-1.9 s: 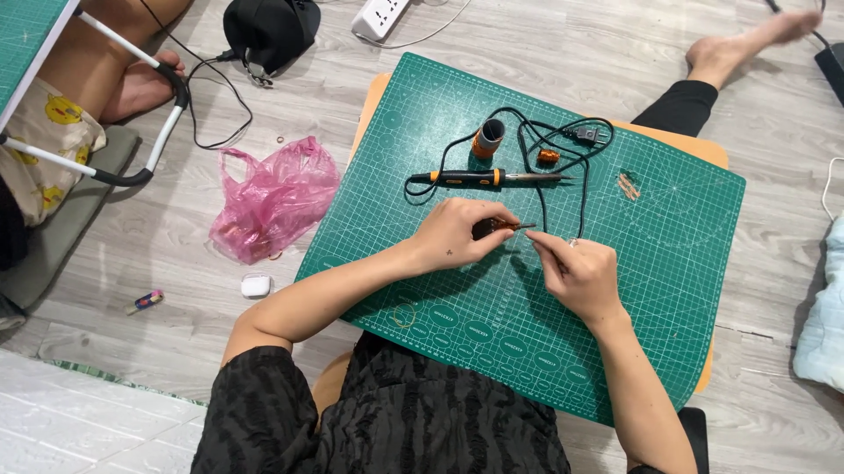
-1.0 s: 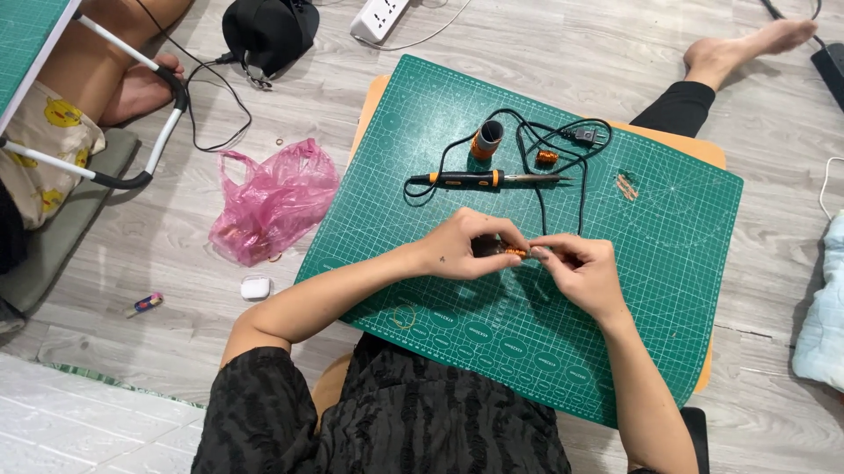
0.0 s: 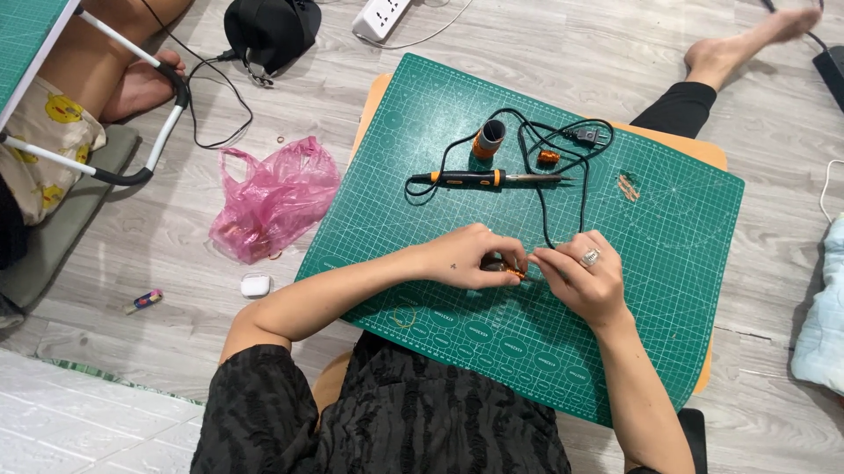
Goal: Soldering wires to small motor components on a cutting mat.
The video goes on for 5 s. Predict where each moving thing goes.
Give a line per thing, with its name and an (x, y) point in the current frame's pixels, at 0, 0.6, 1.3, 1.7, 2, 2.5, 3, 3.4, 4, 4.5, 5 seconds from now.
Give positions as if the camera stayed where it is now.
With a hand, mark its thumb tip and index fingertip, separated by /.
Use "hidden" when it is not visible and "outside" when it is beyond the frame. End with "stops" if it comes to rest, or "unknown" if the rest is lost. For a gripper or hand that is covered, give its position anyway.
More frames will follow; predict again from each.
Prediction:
brown and orange screwdriver: (498, 266) (502, 264) (497, 234) (499, 240) (503, 259) (500, 271) (491, 226) (491, 220) (492, 237) (499, 280) (496, 277)
left hand: (516, 280)/(521, 272) (513, 276)/(517, 269) (518, 234)/(525, 225) (519, 242)/(531, 236) (522, 265)/(531, 253) (516, 288)/(518, 280) (513, 230)/(512, 223) (510, 218)/(516, 206) (515, 241)/(520, 231) (516, 294)/(515, 281) (515, 297)/(520, 273)
right hand: (536, 246)/(535, 250) (546, 256)/(542, 261) (529, 250)/(528, 252) (536, 249)/(527, 252) (532, 251)/(538, 257) (526, 253)/(541, 258) (529, 252)/(527, 253) (530, 255)/(514, 257) (535, 250)/(522, 251) (533, 256)/(539, 258) (529, 264)/(541, 271)

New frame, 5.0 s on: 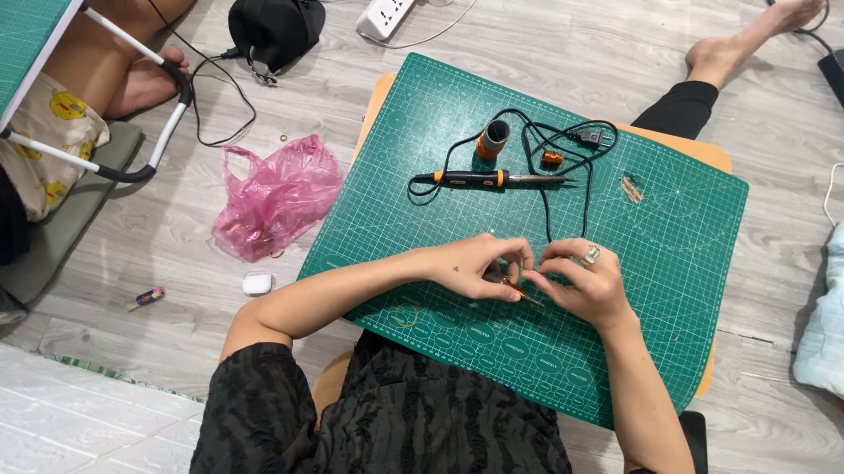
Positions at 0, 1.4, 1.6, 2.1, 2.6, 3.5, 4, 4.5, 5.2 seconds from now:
brown and orange screwdriver: (498, 278) (502, 258) (502, 273) (505, 277) (505, 285) (496, 249) (491, 252) stops
left hand: (517, 298)/(522, 273) (526, 271)/(525, 264) (526, 289)/(523, 284) (526, 291)/(525, 281) (525, 295)/(523, 290) (518, 226)/(520, 230) (519, 221)/(517, 232) (516, 223)/(511, 236) (522, 227)/(523, 238)
right hand: (531, 265)/(544, 271) (539, 254)/(538, 255) (532, 255)/(530, 258) (524, 266)/(524, 269) (528, 259)/(524, 258) (541, 243)/(534, 239) (541, 246)/(533, 237) (544, 242)/(539, 233) (533, 254)/(519, 246)

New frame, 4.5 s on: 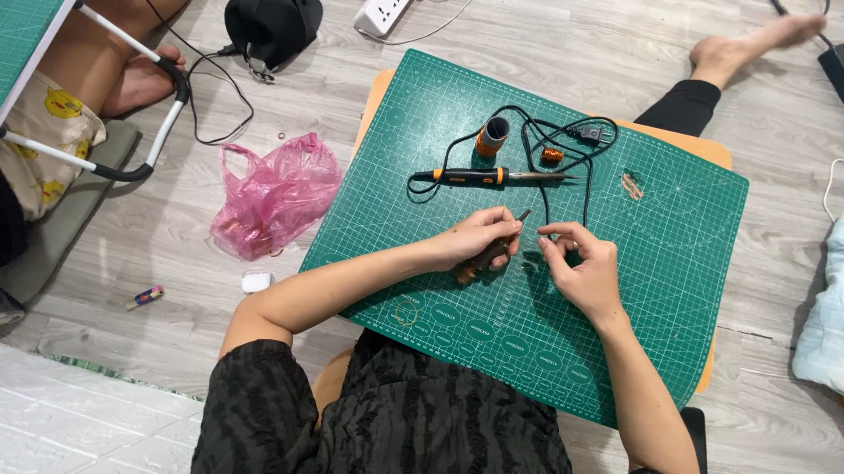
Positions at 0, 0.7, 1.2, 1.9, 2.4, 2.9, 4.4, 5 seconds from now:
brown and orange screwdriver: (488, 254) (492, 256) (491, 256) (489, 251) (485, 245) (482, 238) stops
left hand: (517, 223)/(512, 235) (522, 226)/(523, 237) (525, 232)/(524, 238) (517, 220)/(517, 242) (503, 201)/(505, 224) (497, 195)/(498, 216) (490, 189)/(494, 209) (487, 187)/(492, 205)
right hand: (545, 242)/(540, 232) (533, 253)/(520, 245) (535, 249)/(525, 245) (543, 241)/(545, 231) (525, 241)/(533, 225) (518, 246)/(517, 251) (543, 254)/(551, 256) (501, 264)/(502, 257)

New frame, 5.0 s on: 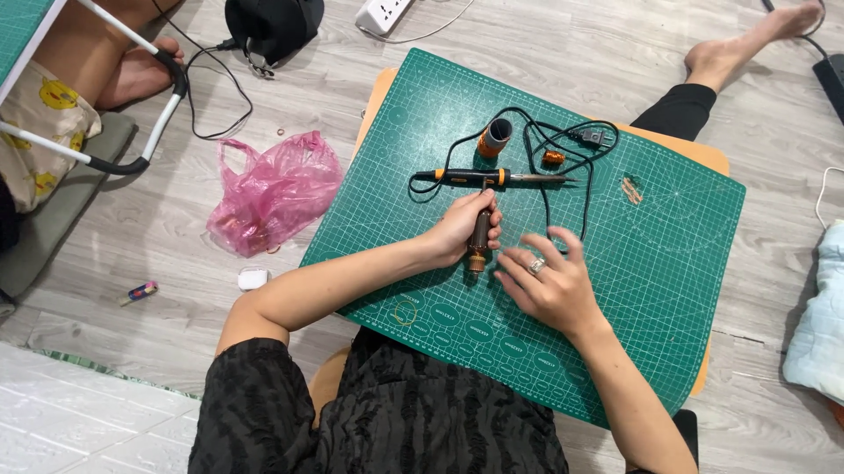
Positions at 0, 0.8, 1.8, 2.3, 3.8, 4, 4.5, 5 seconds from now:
right hand: (501, 264)/(502, 257) (502, 289)/(490, 292) (512, 260)/(516, 264) (549, 239)/(547, 239) (499, 263)/(502, 264) (512, 254)/(505, 257) (553, 248)/(532, 246) (528, 255)/(527, 253)

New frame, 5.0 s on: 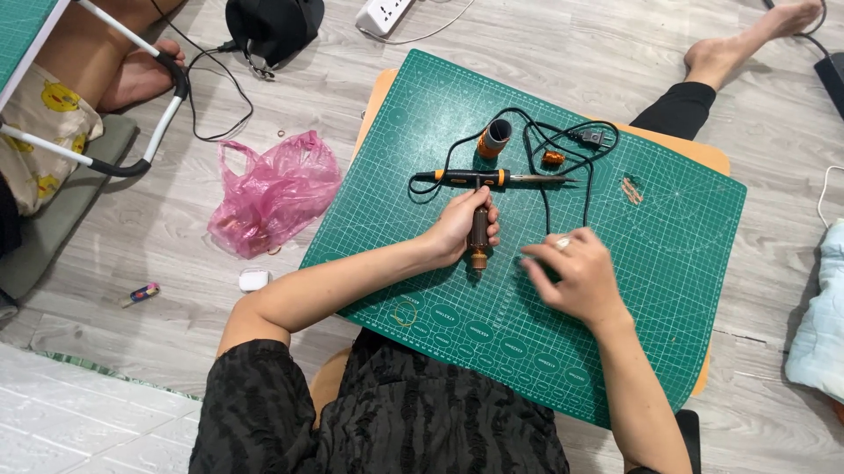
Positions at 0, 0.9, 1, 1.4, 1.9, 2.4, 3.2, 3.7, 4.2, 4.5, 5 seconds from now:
right hand: (528, 255)/(527, 253) (523, 250)/(522, 254) (515, 257)/(507, 261) (488, 281)/(479, 279) (547, 247)/(539, 248) (585, 231)/(580, 235) (512, 246)/(513, 244) (510, 245)/(512, 249) (487, 282)/(483, 287) (541, 240)/(532, 245) (497, 284)/(478, 278)

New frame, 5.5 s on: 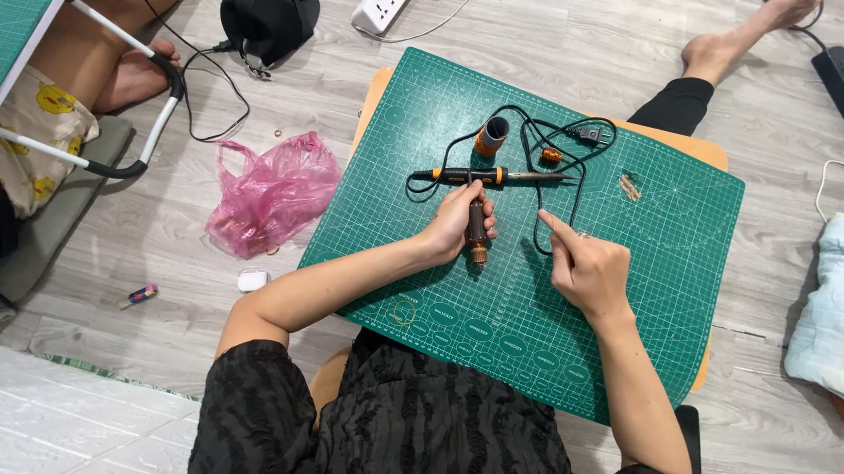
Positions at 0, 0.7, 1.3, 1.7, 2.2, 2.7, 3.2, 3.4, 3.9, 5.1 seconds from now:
right hand: (565, 232)/(541, 213) (617, 217)/(609, 239) (544, 237)/(524, 235) (517, 243)/(513, 244) (481, 289)/(483, 286) (584, 226)/(579, 224) (543, 230)/(546, 206) (514, 241)/(508, 225) (497, 273)/(489, 275) (517, 253)/(501, 246)

